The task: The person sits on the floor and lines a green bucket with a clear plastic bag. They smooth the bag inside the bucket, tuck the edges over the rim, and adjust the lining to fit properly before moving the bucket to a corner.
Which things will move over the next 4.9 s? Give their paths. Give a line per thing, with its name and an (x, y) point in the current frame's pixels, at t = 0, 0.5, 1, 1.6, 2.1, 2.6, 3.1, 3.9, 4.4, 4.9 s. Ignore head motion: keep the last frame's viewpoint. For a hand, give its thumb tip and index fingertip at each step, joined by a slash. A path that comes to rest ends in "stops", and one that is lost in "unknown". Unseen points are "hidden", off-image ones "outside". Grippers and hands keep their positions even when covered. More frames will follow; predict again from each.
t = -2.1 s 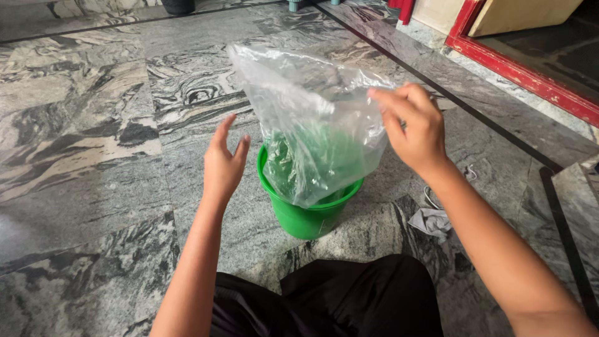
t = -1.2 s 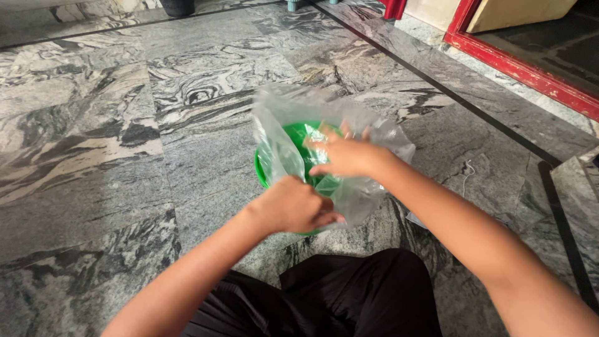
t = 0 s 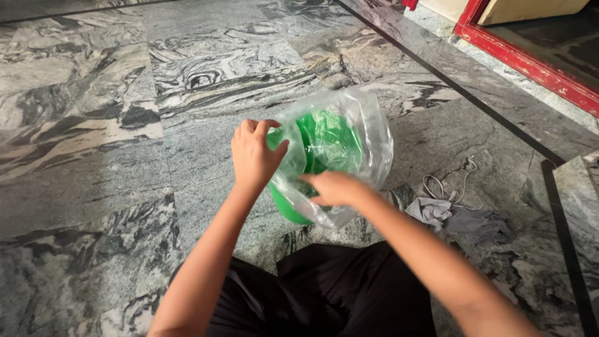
green plastic bucket: (313, 163) (313, 163) (279, 136) (279, 136) (297, 153) (319, 164) (318, 186) (310, 202) (309, 183) (314, 175)
clear plastic bag: (332, 154) (318, 156) (313, 152) (301, 150) (315, 152) (326, 155) (321, 172) (315, 185) (312, 163) (315, 159)
left hand: (286, 145)/(275, 124) (274, 144)/(250, 131) (275, 141)/(259, 124) (244, 121)/(247, 128) (258, 120)/(261, 132) (269, 143)/(277, 146) (276, 157)/(280, 161) (273, 160)/(277, 163) (279, 205)/(287, 140) (273, 196)/(292, 145)
right hand: (310, 199)/(300, 177) (295, 191)/(287, 176) (316, 128)/(325, 100) (313, 123)/(311, 106) (331, 118)/(324, 112) (343, 119)/(337, 117) (349, 137)/(341, 141) (352, 144)/(341, 145) (347, 173)/(342, 156) (349, 203)/(337, 169)

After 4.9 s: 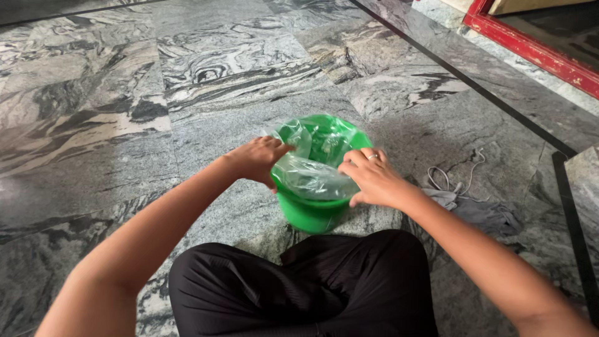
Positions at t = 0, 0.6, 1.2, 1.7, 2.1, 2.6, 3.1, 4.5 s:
green plastic bucket: (320, 173) (313, 152) (313, 152) (313, 152) (313, 152) (313, 152) (313, 152) (309, 132)
clear plastic bag: (320, 161) (314, 139) (313, 137) (306, 130) (303, 126) (305, 131) (307, 127) (308, 118)
left hand: (276, 197)/(296, 146) (284, 175)/(276, 163) (280, 171)/(274, 169) (268, 153)/(261, 160) (262, 152)/(266, 157) (265, 164)/(267, 167) (269, 162)/(280, 168) (317, 157)/(319, 164)
right hand: (353, 206)/(342, 172) (341, 175)/(348, 166) (346, 169)/(347, 169) (332, 164)/(334, 166) (329, 166)/(330, 167) (325, 171)/(326, 172) (329, 160)/(327, 155) (358, 113)/(365, 113)

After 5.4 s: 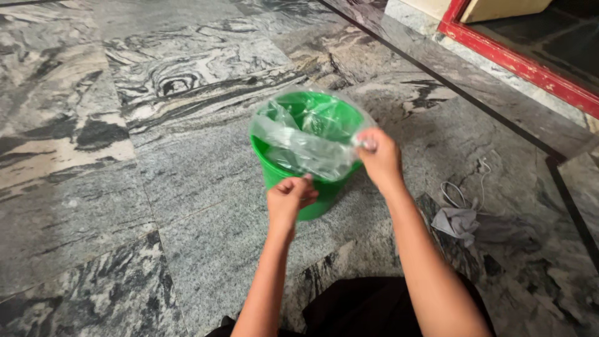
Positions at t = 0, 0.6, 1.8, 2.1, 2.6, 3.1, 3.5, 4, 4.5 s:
green plastic bucket: (307, 155) (337, 169) (337, 169) (337, 169) (337, 169) (321, 153) (314, 153) (325, 178) (323, 190)
clear plastic bag: (312, 134) (328, 136) (332, 147) (326, 143) (311, 136) (312, 137) (306, 148) (317, 166) (307, 172)
left hand: (307, 175)/(309, 186) (297, 144)/(283, 152) (280, 152)/(281, 160) (271, 151)/(275, 161) (252, 159)/(265, 166) (259, 161)/(269, 167) (237, 149)/(248, 160) (265, 183)/(265, 191) (247, 199)/(252, 206)
right hand: (358, 149)/(360, 139) (334, 172)/(333, 167) (366, 172)/(357, 172) (365, 179)/(357, 178) (342, 180)/(334, 182) (352, 146)/(366, 143) (355, 159)/(365, 137) (367, 162)/(366, 142) (364, 166)/(365, 148)

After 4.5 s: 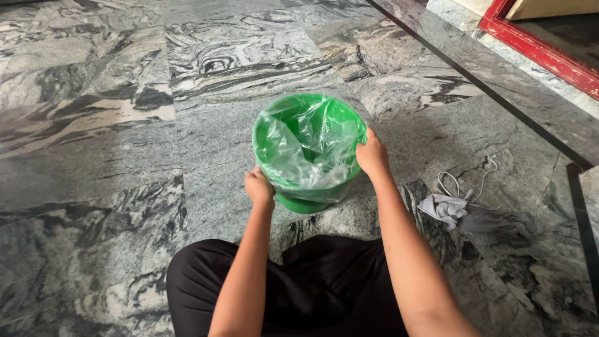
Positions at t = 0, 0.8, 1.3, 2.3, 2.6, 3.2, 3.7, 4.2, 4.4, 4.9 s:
clear plastic bag: (310, 147) (304, 134) (308, 138) (309, 146) (315, 136) (314, 143) (314, 138) (319, 138) (317, 149) (311, 146)
left hand: (256, 167)/(261, 174) (262, 165)/(269, 174) (265, 175)/(274, 184) (251, 169)/(262, 175) (258, 166)/(274, 168) (258, 164)/(270, 169) (266, 171)/(280, 177) (257, 159)/(271, 172) (250, 147)/(258, 163) (258, 168)/(261, 171)
right hand: (361, 144)/(365, 128) (363, 149)/(350, 160) (353, 171)/(345, 168) (328, 161)/(337, 174) (340, 149)/(345, 159) (345, 155)/(348, 160) (287, 177)/(296, 170) (322, 164)/(330, 177) (339, 169)/(346, 182) (340, 170)/(349, 177)

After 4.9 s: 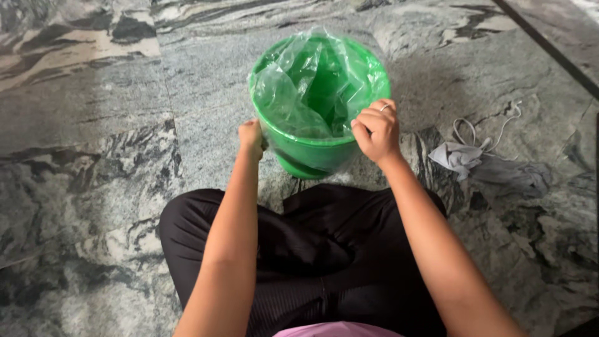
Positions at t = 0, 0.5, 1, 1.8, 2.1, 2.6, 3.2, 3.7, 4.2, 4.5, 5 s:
green plastic bucket: (319, 105) (316, 116) (327, 116) (331, 116) (330, 119) (325, 115) (318, 111) (325, 124) (336, 135) (341, 136) (346, 137)
clear plastic bag: (319, 95) (316, 107) (329, 105) (335, 113) (337, 118) (341, 120) (335, 117) (341, 131) (348, 139) (352, 143) (354, 143)
left hand: (257, 119)/(261, 123) (274, 73)/(261, 63) (269, 86)/(269, 76) (273, 107)/(280, 83) (271, 106)/(280, 77) (261, 115)/(268, 79) (256, 117)/(260, 80) (265, 128)/(271, 90) (271, 137)/(276, 100) (279, 144)/(283, 105) (282, 142)/(289, 103)
right hand: (353, 121)/(363, 129) (357, 126)/(361, 134) (295, 110)/(298, 111) (301, 138)/(298, 121) (300, 136)/(298, 112) (303, 120)/(309, 112) (305, 125)/(311, 96) (292, 136)/(298, 123) (341, 138)/(344, 134) (335, 138)/(341, 135) (304, 148)/(314, 141)

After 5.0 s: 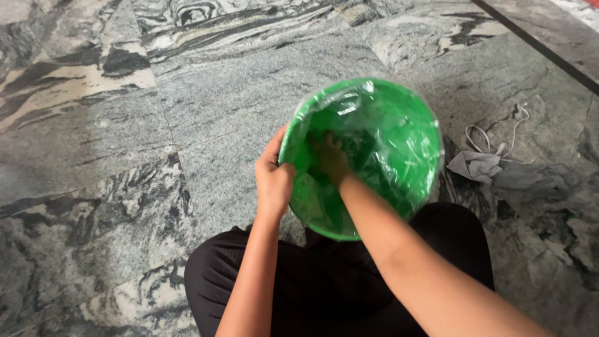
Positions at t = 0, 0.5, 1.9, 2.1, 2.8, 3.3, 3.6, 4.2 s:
green plastic bucket: (360, 159) (351, 147) (313, 121) (311, 121) (303, 113) (299, 117) (305, 112) (288, 114)
clear plastic bag: (362, 156) (352, 145) (313, 105) (311, 104) (303, 105) (298, 109) (305, 103) (288, 104)
left hand: (289, 170)/(292, 126) (286, 169)/(279, 123) (258, 125)/(253, 106) (229, 126)/(238, 125) (277, 171)/(294, 171) (252, 164)/(265, 170) (258, 169)/(278, 168) (267, 169)/(278, 175)
right hand: (305, 162)/(314, 152) (317, 146)/(323, 138) (397, 84)/(393, 88) (380, 106)/(360, 119) (358, 137)/(354, 135) (362, 127)/(359, 123) (349, 144)/(357, 138) (350, 125)/(347, 127)

